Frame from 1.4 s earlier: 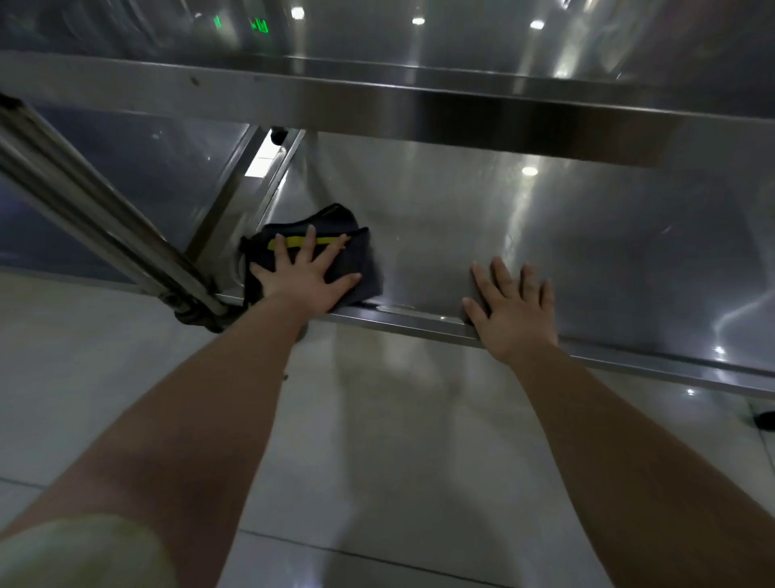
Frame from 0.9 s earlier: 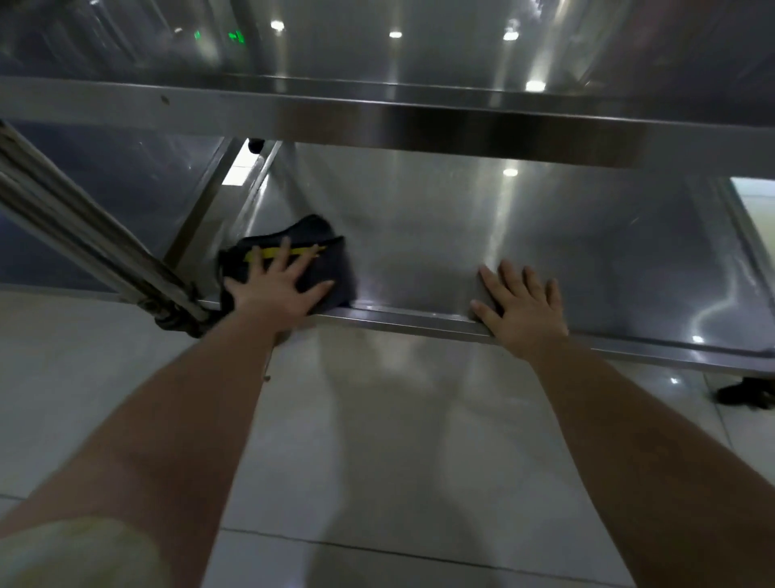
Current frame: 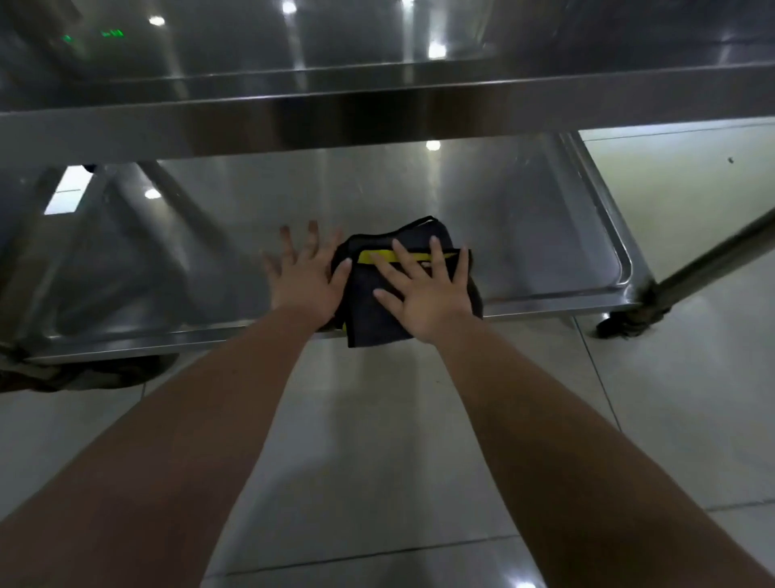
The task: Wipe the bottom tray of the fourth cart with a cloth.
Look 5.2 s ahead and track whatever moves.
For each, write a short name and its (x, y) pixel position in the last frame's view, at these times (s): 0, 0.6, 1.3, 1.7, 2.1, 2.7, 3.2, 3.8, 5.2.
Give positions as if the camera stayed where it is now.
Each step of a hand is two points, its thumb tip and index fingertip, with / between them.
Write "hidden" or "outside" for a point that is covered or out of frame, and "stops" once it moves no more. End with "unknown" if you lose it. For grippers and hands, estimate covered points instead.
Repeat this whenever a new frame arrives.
dark cloth with yellow stripe: (402, 279) (424, 265) (434, 264) (588, 257) (443, 281) (398, 342) hidden hidden hidden
left hand: (343, 258)/(333, 226) (367, 282)/(367, 243) (372, 284)/(374, 247) (394, 284)/(383, 244) (383, 269)/(385, 232) (313, 342)/(330, 306) unknown
right hand: (375, 287)/(377, 249) (390, 274)/(395, 238) (402, 273)/(409, 239) (557, 262)/(575, 236) (424, 338)/(437, 264) (429, 301)/(426, 289) unknown

